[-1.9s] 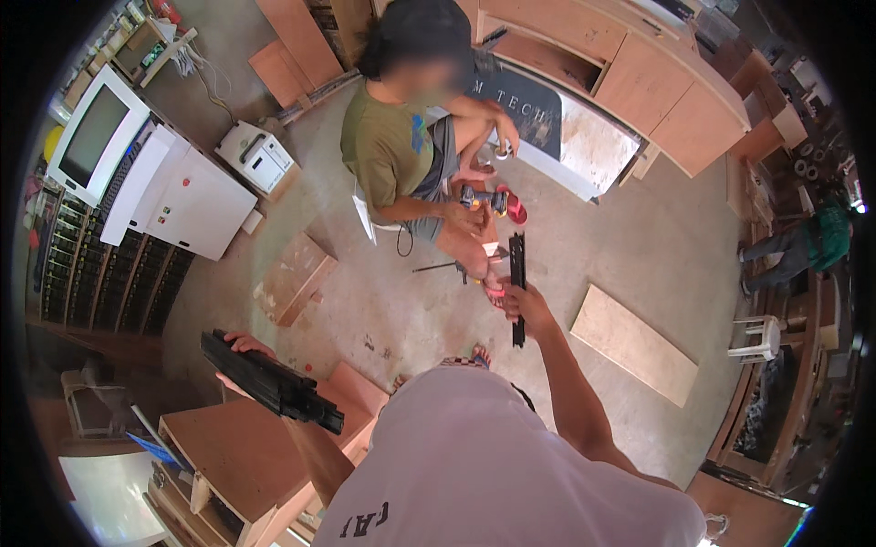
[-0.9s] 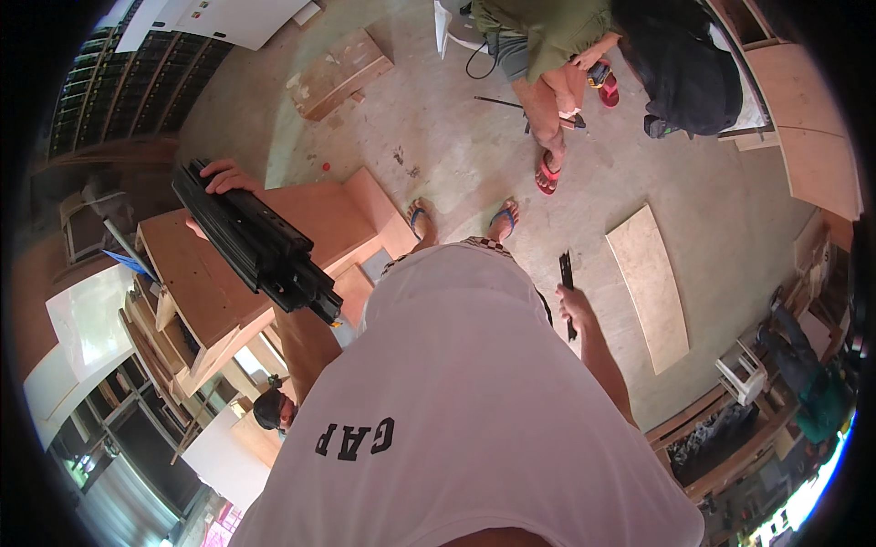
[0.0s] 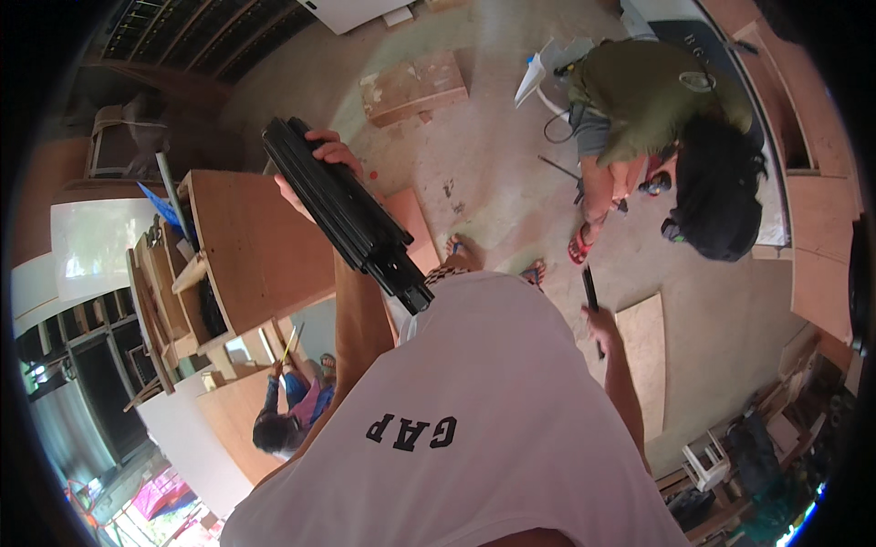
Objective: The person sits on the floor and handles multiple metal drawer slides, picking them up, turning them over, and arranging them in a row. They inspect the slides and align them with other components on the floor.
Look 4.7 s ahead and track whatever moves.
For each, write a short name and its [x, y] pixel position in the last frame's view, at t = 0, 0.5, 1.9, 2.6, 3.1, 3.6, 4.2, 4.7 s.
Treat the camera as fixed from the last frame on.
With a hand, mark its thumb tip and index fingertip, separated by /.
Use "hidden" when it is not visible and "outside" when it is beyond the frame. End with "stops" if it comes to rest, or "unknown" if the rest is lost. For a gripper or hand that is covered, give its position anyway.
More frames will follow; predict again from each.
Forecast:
bundle of black drawer slides: [345, 212] [310, 146] outside [459, 163] [439, 153] [440, 143] [450, 158] [450, 157]
narrow black slide rail: [594, 310] hidden [407, 98] [434, 187] [429, 187] [432, 174] [440, 186] [443, 186]
left hand: [274, 183]/[305, 133] [258, 127]/[286, 90] outside/[523, 31] [495, 208]/[476, 204] [454, 180]/[448, 186] [449, 171]/[446, 173] [455, 182]/[462, 184] [455, 182]/[465, 179]
right hand: [583, 307]/[585, 319] [555, 319]/[556, 336] [379, 93]/[380, 100] [469, 188]/[463, 193] [445, 167]/[447, 173] [444, 148]/[443, 168] [456, 160]/[445, 179] [458, 163]/[441, 177]

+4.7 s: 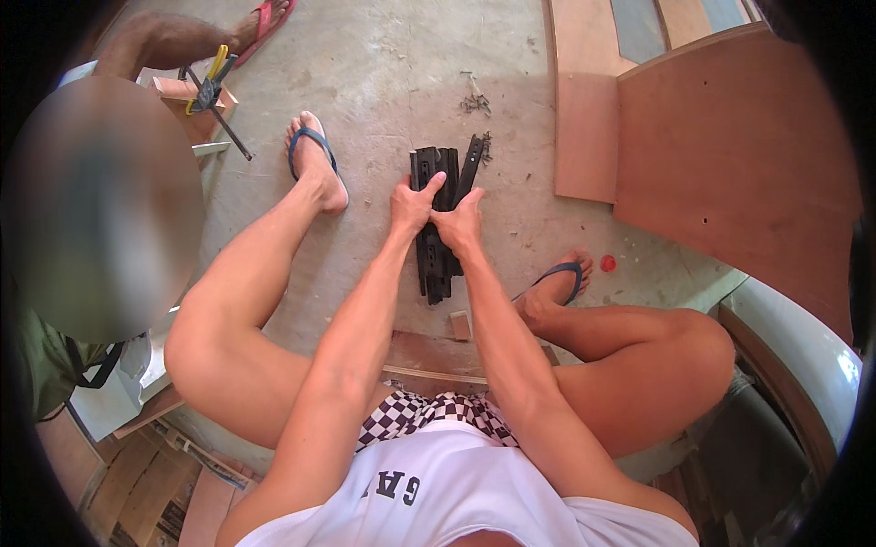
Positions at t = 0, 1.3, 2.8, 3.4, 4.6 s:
narrow black slide rail: [467, 178] [478, 194] [488, 228] [492, 230] [489, 240]
drawer slide with silver mechanism: hidden [426, 217] [426, 217] [420, 216] [349, 221]
left hand: [443, 175]/[427, 179] [381, 178]/[379, 172] [374, 199]/[368, 193] [415, 215]/[399, 211] [342, 220]/[344, 215]
right hand: [426, 206]/[465, 195] [451, 203]/[467, 197] [481, 227]/[489, 217] [492, 228]/[494, 225] [443, 208]/[455, 218]

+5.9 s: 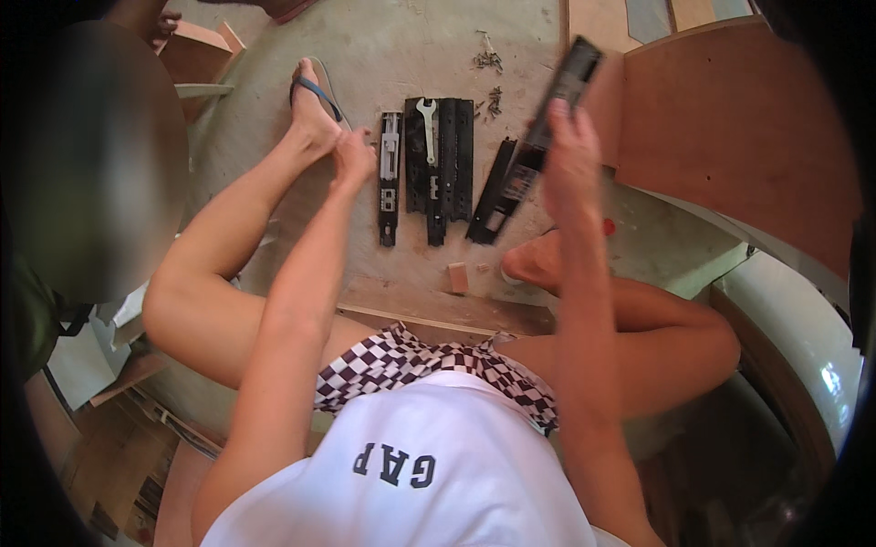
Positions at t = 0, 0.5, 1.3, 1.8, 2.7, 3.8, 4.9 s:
drawer slide with silver mechanism: [389, 178] [396, 183] [396, 177] [395, 178] [404, 197] stops
drawer slide with silver mechanism: [537, 141] [612, 214] [567, 221] [537, 188] [518, 194] [520, 214] [520, 214]
wide black slide channel: hidden hidden hidden hidden [462, 162] [475, 176] [501, 159]
left hand: [365, 143]/[365, 132] [403, 122]/[399, 119] [392, 152]/[379, 162] [391, 134]/[390, 137] [464, 182]/[432, 167] [473, 189]/[477, 189] [485, 151]/[509, 172]
right hand: [556, 104]/[540, 110] [655, 177]/[640, 178] [594, 166]/[585, 170] [534, 141]/[544, 140] [513, 179]/[535, 167] [508, 93]/[507, 83] [511, 89]/[530, 59]

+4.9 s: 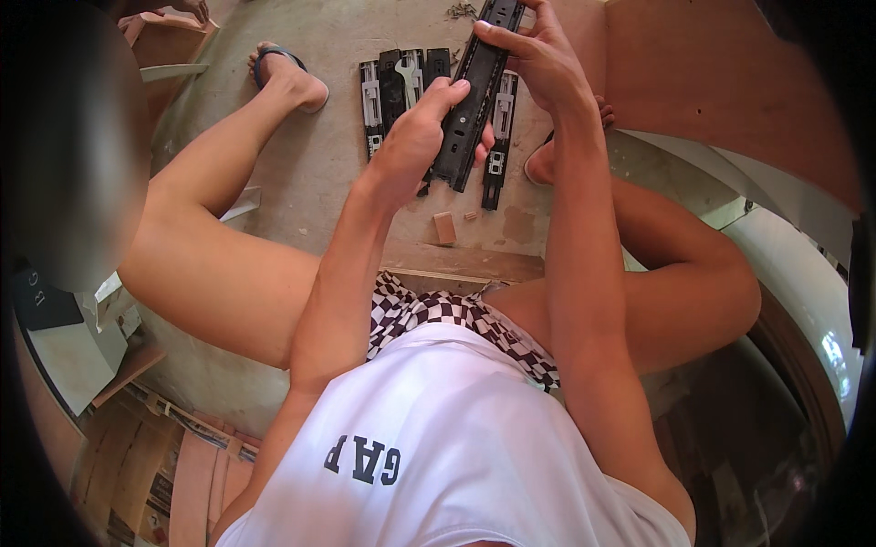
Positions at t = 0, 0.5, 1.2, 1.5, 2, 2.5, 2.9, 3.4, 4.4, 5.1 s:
wide black slide channel: [475, 90] [477, 91] [454, 131] [449, 111] [371, 59] [390, 89] [403, 98] [405, 118] [408, 167] [502, 165]
left hand: [456, 80]/[485, 102] [460, 78]/[491, 91] [435, 92]/[487, 106] [417, 78]/[464, 86] [336, 69]/[387, 29] [351, 75]/[403, 58] [368, 81]/[419, 69] [387, 85]/[414, 101] [427, 137]/[423, 141] [446, 118]/[419, 101]
right hand: [480, 21]/outside [482, 7]/outside [458, 50]/[464, 55] [476, 60]/[490, 70] [463, 132]/[460, 161] [440, 160]/[445, 131] [442, 169]/[443, 140] [447, 158]/[452, 141] [412, 208]/[418, 202] [483, 184]/[488, 185]

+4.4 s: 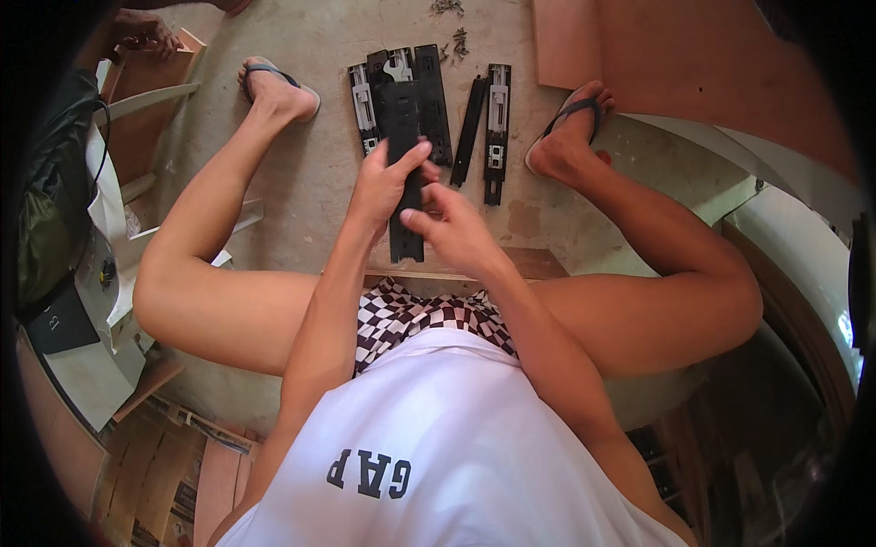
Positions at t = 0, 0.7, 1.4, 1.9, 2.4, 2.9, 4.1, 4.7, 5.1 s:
wide black slide channel: [402, 171] [500, 157] [495, 153] [470, 152] [404, 164] [423, 167] [509, 97] [514, 82] [509, 57]
long black slide rail: hidden hidden [408, 105] [370, 85] [309, 86] [342, 97] [352, 87] [352, 95] [362, 103]
left hand: [420, 140]/[417, 143] [443, 116]/[414, 101] [404, 105]/[408, 100] [372, 82]/[378, 81] [309, 74]/[318, 87] [345, 105]/[346, 101] [353, 101]/[360, 114] [352, 109]/[358, 127] [361, 117]/[363, 138]
right hand: [409, 213]/[417, 205] [482, 182]/[488, 182] [475, 178]/[482, 177] [462, 176]/[469, 175] [403, 210]/[408, 198] [425, 189]/[428, 195] [503, 128]/[525, 113] [513, 114]/[531, 99] [506, 86]/[527, 75]

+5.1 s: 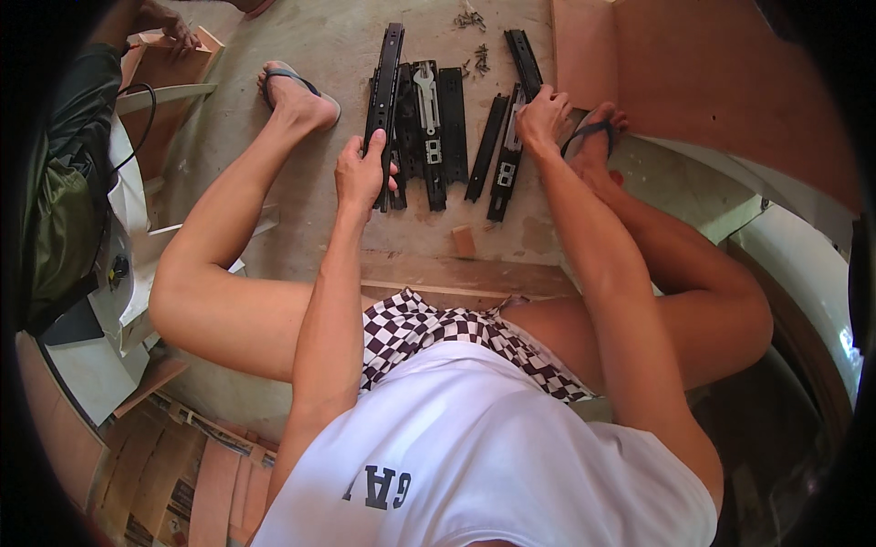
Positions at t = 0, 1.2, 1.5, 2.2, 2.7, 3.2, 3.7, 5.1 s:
narrow black slide rail: [486, 146] hidden hidden [472, 150] [471, 170] [498, 189] [491, 158] [476, 140]
long black slide rail: [383, 116] [413, 122] [415, 123] [409, 129] [409, 129] [409, 129] [416, 119] [355, 135]
narrow black slide rail: hidden [503, 132] [494, 138] [488, 168] [504, 174] [511, 180] [504, 154] [492, 133]
left hand: [382, 129]/[382, 151] [408, 142]/[401, 158] [406, 150]/[391, 163] [462, 179]/[470, 177] [468, 197]/[474, 190] [503, 218]/[498, 213] [416, 153]/[383, 138] [371, 165]/[346, 162]
right hand: [522, 103]/[543, 93] [528, 98]/[511, 92] [516, 104]/[507, 103] [495, 128]/[489, 135] [505, 144]/[496, 145] [509, 146]/[497, 153] [501, 121]/[490, 126] [489, 115]/[499, 111]

